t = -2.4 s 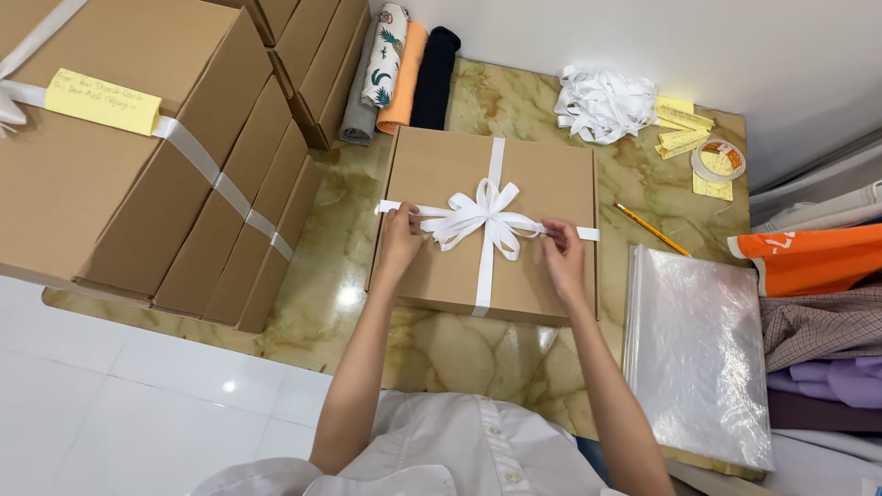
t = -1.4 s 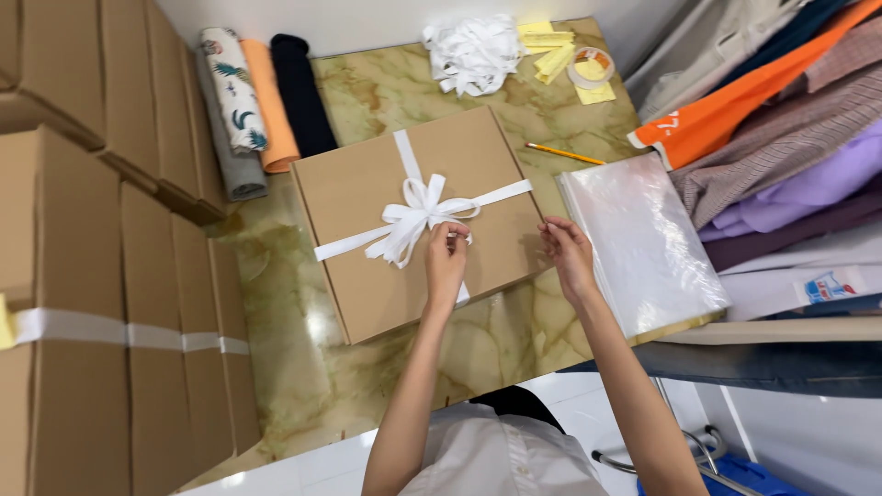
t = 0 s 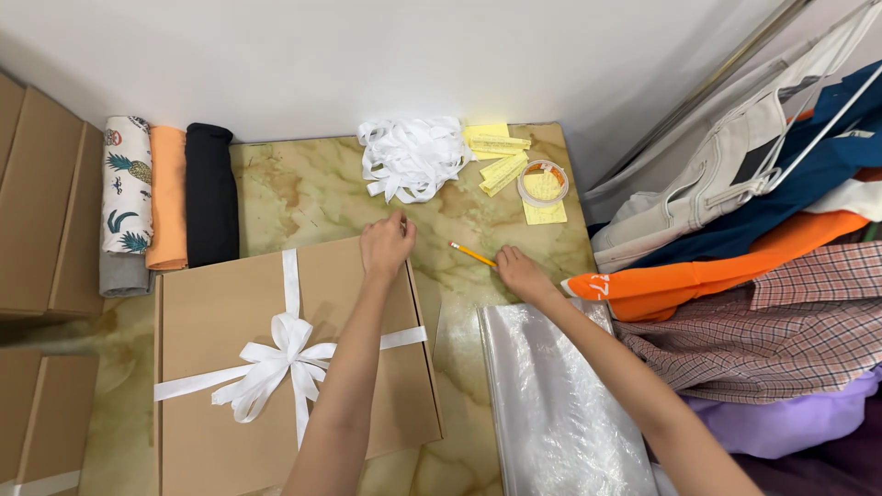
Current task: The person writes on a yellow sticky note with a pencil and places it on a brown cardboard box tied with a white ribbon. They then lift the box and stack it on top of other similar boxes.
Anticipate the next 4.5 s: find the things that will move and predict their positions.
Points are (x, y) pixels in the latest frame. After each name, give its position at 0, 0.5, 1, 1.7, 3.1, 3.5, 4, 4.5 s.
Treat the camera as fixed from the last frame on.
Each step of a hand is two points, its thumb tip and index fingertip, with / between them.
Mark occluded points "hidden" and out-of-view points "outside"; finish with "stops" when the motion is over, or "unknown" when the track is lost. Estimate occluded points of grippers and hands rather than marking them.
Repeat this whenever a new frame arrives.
yellow pencil with pink eraser: (484, 259) (510, 216) (531, 129) (526, 129) (548, 166) (527, 295) (448, 417) outside
creased yellow sticky note: (499, 143) (499, 143) (499, 143) (490, 144) (500, 164) (458, 336) (376, 438) outside
left hand: (408, 222)/(402, 224) (408, 223)/(402, 230) (403, 222)/(402, 230) (402, 223)/(401, 230) (411, 224)/(408, 222) (461, 345)/(469, 340) (378, 420)/(378, 410) (317, 479)/(321, 457)
right hand: (495, 271)/(500, 264) (514, 225)/(527, 227) (510, 150)/(524, 148) (503, 147)/(515, 145) (527, 156)/(532, 172) (491, 300)/(487, 303) (416, 413)/(427, 375) (352, 463)/(373, 447)

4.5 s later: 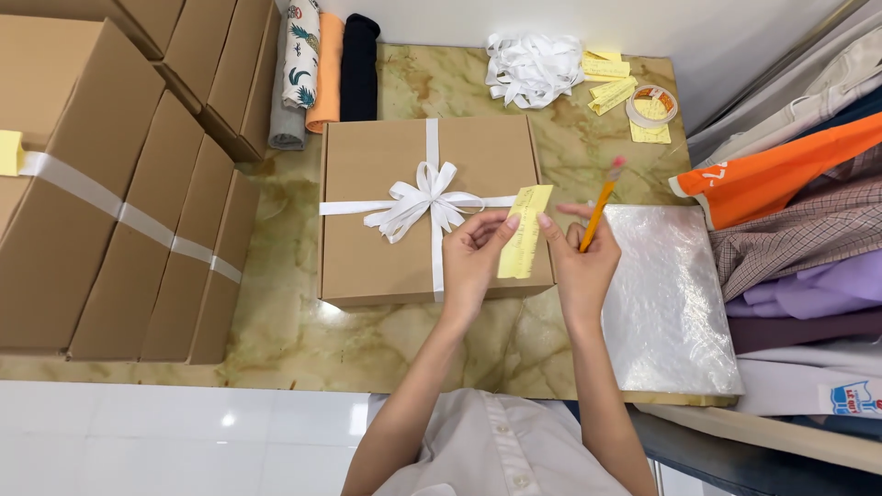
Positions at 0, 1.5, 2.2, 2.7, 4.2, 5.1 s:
yellow pencil with pink eraser: (598, 211) (541, 206) (544, 207) (564, 198) (584, 193) (570, 202)
creased yellow sticky note: (524, 231) (501, 222) (502, 225) (507, 225) (547, 242) (488, 228)
left hand: (518, 216)/(515, 210) (508, 216)/(504, 215) (511, 214)/(507, 208) (505, 218)/(502, 212) (500, 223)/(499, 222) (455, 212)/(433, 210)
right hand: (542, 214)/(558, 208) (515, 217)/(527, 213) (528, 212)/(516, 228) (543, 206)/(531, 221) (570, 211)/(562, 218) (522, 216)/(526, 216)

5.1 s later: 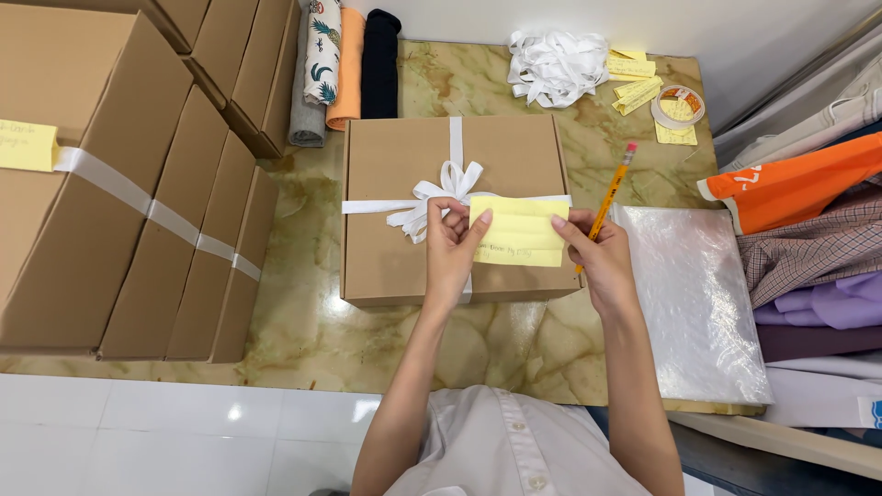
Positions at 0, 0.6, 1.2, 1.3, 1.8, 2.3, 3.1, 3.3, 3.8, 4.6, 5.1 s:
yellow pencil with pink eraser: (605, 207) (602, 207) (578, 215) (585, 210) (580, 217) (585, 229) (583, 234) (582, 228) (570, 227) (567, 234) (577, 230)
left hand: (483, 215)/(460, 213) (485, 222)/(485, 221) (486, 223)/(478, 227) (487, 226)/(473, 224) (510, 234)/(505, 221) (511, 233)/(516, 233) (501, 232)/(497, 245) (503, 233)/(500, 242) (519, 236)/(524, 242) (531, 230)/(529, 234) (518, 230)/(509, 220)
right hand: (554, 220)/(557, 220) (561, 220)/(564, 229) (551, 232)/(559, 248) (550, 230)/(563, 243) (552, 234)/(562, 239) (567, 231)/(565, 245) (556, 237)/(559, 245) (554, 237)/(559, 247) (547, 238)/(551, 249) (540, 233)/(542, 239) (537, 229)/(541, 243)

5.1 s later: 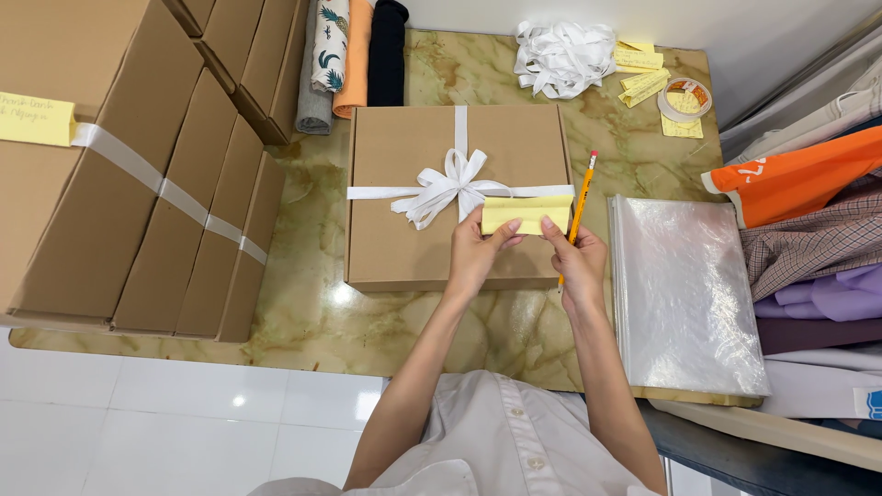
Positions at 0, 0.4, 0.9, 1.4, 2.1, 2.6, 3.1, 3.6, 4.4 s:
left hand: (519, 218)/(511, 208) (503, 218)/(501, 219) (502, 222)/(502, 214) (524, 225)/(516, 217) (519, 223)/(509, 215) (504, 212)/(502, 215) (506, 217)/(499, 214) (543, 221)/(524, 207) (513, 216)/(504, 214)

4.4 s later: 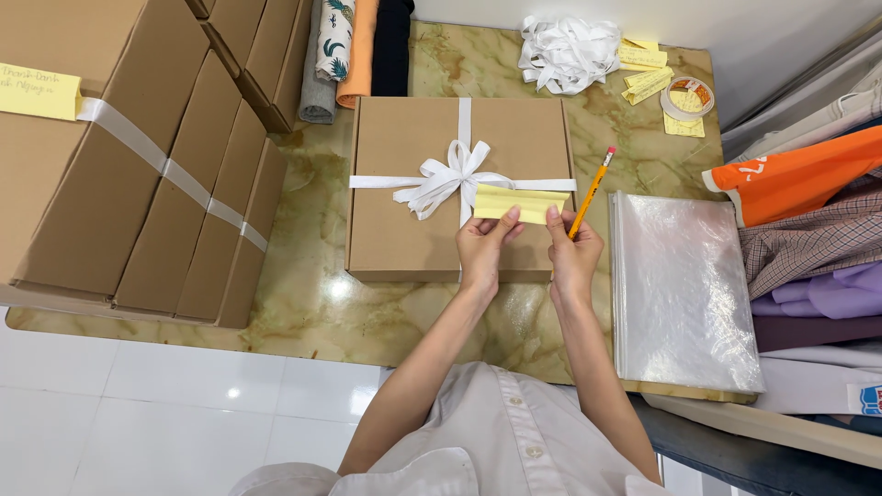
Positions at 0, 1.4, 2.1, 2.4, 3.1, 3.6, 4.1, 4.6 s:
yellow pencil with pink eraser: (584, 208) (583, 225) (572, 237) (572, 239) (567, 234) (560, 241) (576, 243) (585, 241)
creased yellow sticky note: (520, 204) (528, 200) (513, 221) (517, 214) (528, 216) stops
left hand: (518, 206)/(508, 204) (494, 206)/(491, 208) (534, 224)/(527, 229) (527, 223)/(523, 229) (513, 226)/(515, 235) (488, 215)/(508, 226) (492, 219)/(509, 224) (490, 214)/(494, 217)
right hand: (551, 207)/(550, 215) (552, 214)/(559, 227) (550, 223)/(546, 230) (552, 224)/(548, 232) (535, 224)/(539, 241) (530, 224)/(535, 242) (553, 225)/(555, 241) (562, 228)/(561, 243)

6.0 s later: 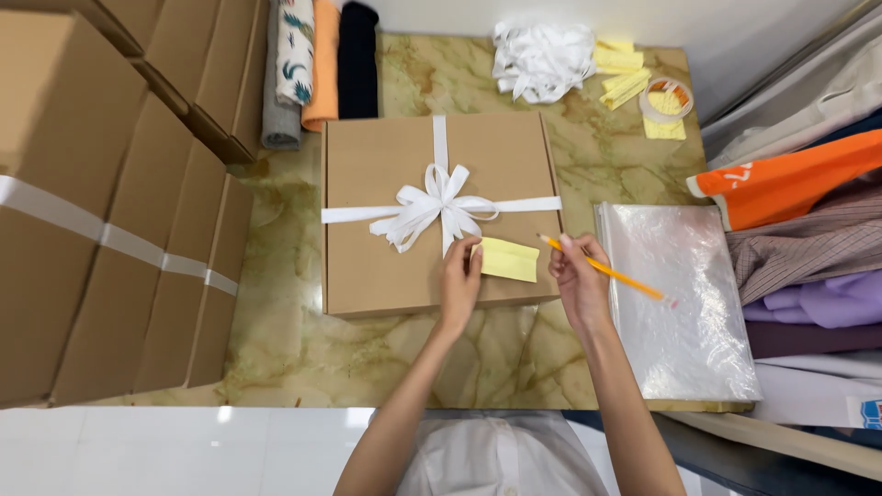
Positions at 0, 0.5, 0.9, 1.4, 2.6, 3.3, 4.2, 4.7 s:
yellow pencil with pink eraser: (608, 270) (580, 259) (595, 248) (566, 256) (559, 262) (568, 263) stops
left hand: (478, 250)/(480, 241) (492, 265)/(486, 250) stops
right hand: (566, 240)/(568, 246) (525, 238)/(531, 250) (532, 235)/(546, 242) (496, 240)/(512, 258) (492, 246)/(505, 265) (503, 251)/(511, 267) (505, 249)/(514, 264) (506, 249)/(517, 262)

